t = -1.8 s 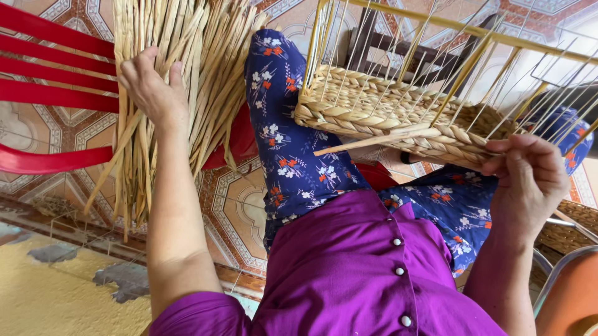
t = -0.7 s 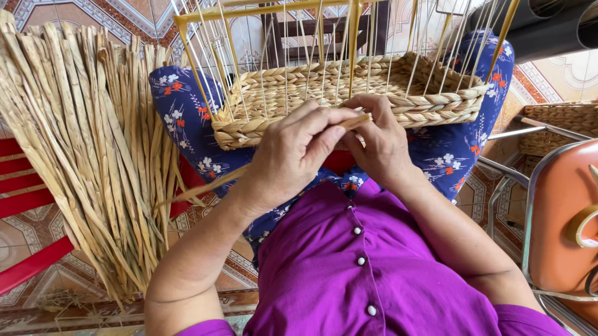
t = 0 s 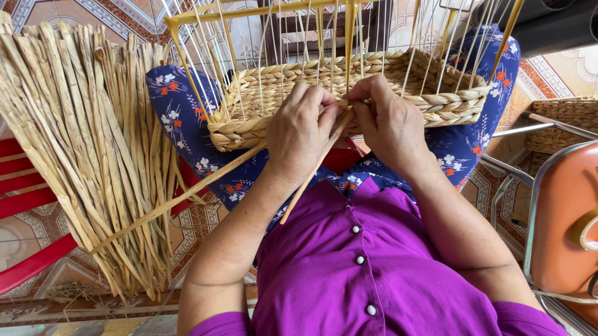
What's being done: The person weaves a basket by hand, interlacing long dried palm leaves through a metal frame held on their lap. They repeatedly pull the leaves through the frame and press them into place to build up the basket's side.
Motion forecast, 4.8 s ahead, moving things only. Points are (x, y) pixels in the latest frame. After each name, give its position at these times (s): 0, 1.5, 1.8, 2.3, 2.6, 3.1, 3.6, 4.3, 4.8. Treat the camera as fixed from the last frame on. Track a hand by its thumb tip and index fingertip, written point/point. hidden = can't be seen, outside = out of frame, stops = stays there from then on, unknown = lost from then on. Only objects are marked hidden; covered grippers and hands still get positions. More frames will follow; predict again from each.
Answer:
long dried palm leaf: (201, 185) (226, 175) (187, 206) (281, 168) (216, 188) (237, 42) (145, 134) (108, 163) (105, 185)
short dried palm leaf: (310, 175) (285, 71) (373, 65) (280, 114) (248, 122) hidden hidden hidden (326, 54)
left hand: (339, 105)/(328, 105) (278, 58)/(313, 66) (345, 82)/(340, 88) (293, 120)/(286, 93) (315, 120)/(315, 99) (319, 98)/(313, 105) (318, 132)/(317, 114) (276, 115)/(267, 96) (313, 100)/(312, 97)
right hand: (360, 102)/(360, 93) (337, 102)/(339, 93) (356, 101)/(356, 95) (342, 94)/(343, 90) (351, 82)/(359, 76) (327, 98)/(332, 89) (324, 99)/(331, 96) (306, 114)/(306, 101) (325, 95)/(326, 88)

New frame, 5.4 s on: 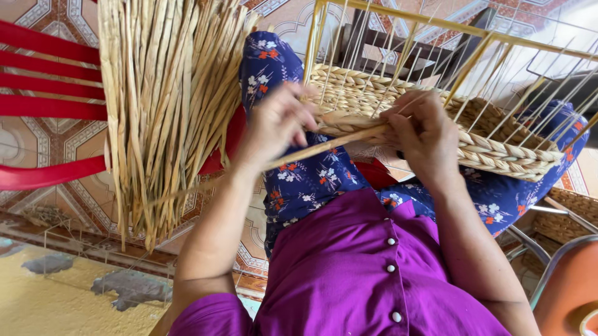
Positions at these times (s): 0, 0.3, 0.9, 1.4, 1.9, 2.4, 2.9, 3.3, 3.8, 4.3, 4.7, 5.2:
long dried palm leaf: (280, 161) (280, 160) (280, 160) (280, 160) (280, 160) (263, 180) (275, 137) (259, 40) (442, 55) (263, 89) (248, 75) (250, 70)
long dried palm leaf: hidden hidden (248, 44) (264, 134) (247, 124) (240, 113) (225, 134) (211, 153) (229, 175) (250, 118) (268, 67) (285, 9)
left hand: (305, 112)/(310, 100) (176, 66)/(168, 63) (232, 56)/(240, 44) (410, 143)/(421, 110) (392, 126)/(392, 115) (389, 127)/(386, 117) (360, 135)/(386, 111) (370, 111)/(362, 100) (391, 114)/(381, 117) (357, 133)/(365, 109) (360, 102)/(353, 89) (379, 69)/(380, 77)
right hand: (391, 113)/(401, 110) (436, 120)/(435, 113) (496, 132)/(510, 94) (425, 133)/(417, 123) (404, 119)/(415, 117) (405, 147)/(413, 144) (403, 100)/(412, 97) (377, 125)/(382, 112) (403, 106)/(404, 103) (385, 104)/(391, 94) (364, 111)/(368, 100) (386, 91)/(389, 80)

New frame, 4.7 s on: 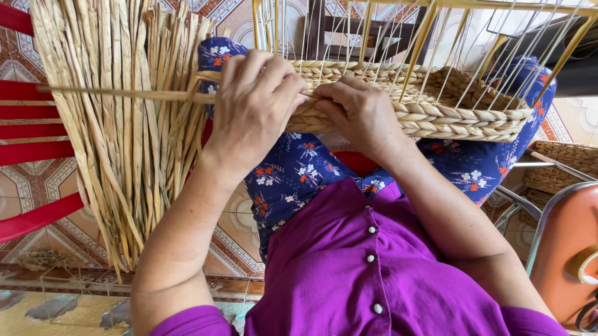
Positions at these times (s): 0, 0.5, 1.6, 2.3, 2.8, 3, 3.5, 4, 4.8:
long dried palm leaf: (168, 95) (170, 89) (139, 73) (136, 61) (157, 105) (124, 102) (122, 148) (141, 173) (242, 132)
long dried palm leaf: (206, 78) (208, 15) (134, 200) (176, 200) (173, 147) (131, 118) (148, 31) (136, 157) (272, 29)
left hand: (309, 96)/(299, 85) (321, 59)/(326, 66) (280, 95)/(277, 85) (284, 97)/(274, 97) (272, 109)/(274, 101) (258, 76)/(256, 66) (266, 53)/(287, 68) (272, 127)/(259, 92) (264, 70)/(271, 63)
right hand: (317, 104)/(318, 92) (332, 81)/(332, 68) (295, 102)/(298, 89) (305, 92)/(296, 91) (297, 101)/(298, 85) (276, 95)/(281, 86) (297, 78)/(297, 68) (290, 86)/(291, 75) (282, 73)/(291, 57)

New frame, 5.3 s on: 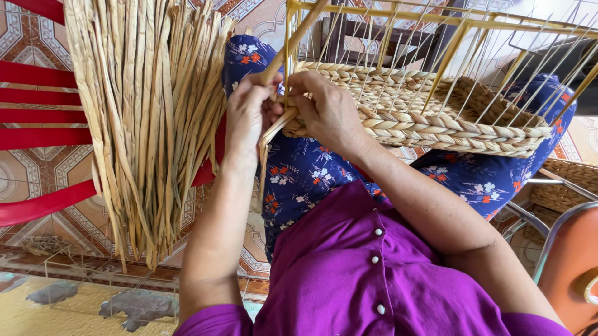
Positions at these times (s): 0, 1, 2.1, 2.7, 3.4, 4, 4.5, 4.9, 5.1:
long dried palm leaf: (264, 149) (189, 96) (452, 304) (452, 304) (441, 310) outside (528, 256) outside (432, 231)
long dried palm leaf: (294, 39) (264, 110) (410, 230) (410, 230) outside (451, 211) (363, 243) hidden hidden
left hand: (266, 86)/(274, 81) (279, 122)/(271, 95) (306, 140)/(299, 77) (397, 208)/(411, 199) (531, 209)/(514, 200) (428, 218)/(429, 209) (469, 198)/(469, 194) (492, 193)/(489, 188) (520, 261)/(520, 253)
right hand: (295, 89)/(288, 72) (290, 92)/(280, 61) (585, 217)/outside (511, 202)/(536, 190) (509, 188)/(520, 183) (496, 185)/(508, 186) (494, 223)/(511, 203) (502, 195)/(507, 188) (482, 193)/(489, 194)

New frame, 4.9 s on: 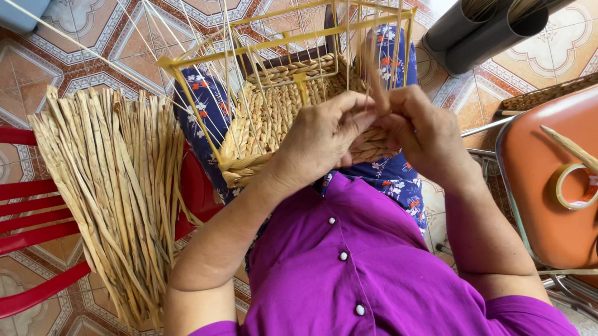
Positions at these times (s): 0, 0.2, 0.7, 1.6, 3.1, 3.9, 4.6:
long dried palm leaf: (374, 75) (277, 150) (260, 162) hidden (238, 139) (240, 182) (288, 210)
long dried palm leaf: hidden hidden hidden (281, 125) hidden (253, 154) (366, 65)
left hand: (366, 115)/(369, 114) (373, 150)/(375, 145) (341, 176)/(351, 128) (356, 162)/(359, 151) (316, 154)/(316, 135) (288, 152)/(297, 143) (306, 119)/(302, 115)
right hand: (384, 115)/(386, 108) (368, 121)/(373, 119) (374, 112)/(378, 110) (350, 128)/(352, 125) (335, 133)/(331, 124) (318, 149)/(316, 131) (322, 135)/(327, 135)

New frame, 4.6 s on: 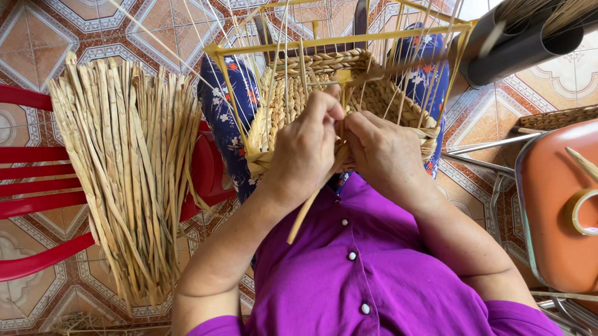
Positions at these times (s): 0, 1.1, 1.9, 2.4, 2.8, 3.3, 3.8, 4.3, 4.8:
long dried palm leaf: (308, 203) (324, 186) (313, 153) (372, 118) (308, 143) (268, 152) (286, 171) (302, 188) (301, 170)
long dried palm leaf: (411, 67) (252, 161) (312, 140) (316, 144) (319, 147) (323, 151) (314, 87) (278, 141) (208, 180)
left hand: (338, 115)/(336, 110) (99, 177)/(78, 163) (295, 151)/(307, 152) (334, 126)/(331, 105) (334, 169)/(333, 153) (306, 182)/(291, 138) (291, 124)/(306, 114) (301, 161)/(291, 135) (274, 176)/(243, 139)
right hand: (349, 132)/(354, 133) (383, 155)/(397, 112) (338, 158)/(332, 124) (357, 136)/(356, 131) (336, 136)/(333, 125) (340, 125)/(344, 115) (319, 133)/(319, 124) (314, 133)/(310, 125) (313, 122)/(323, 114)

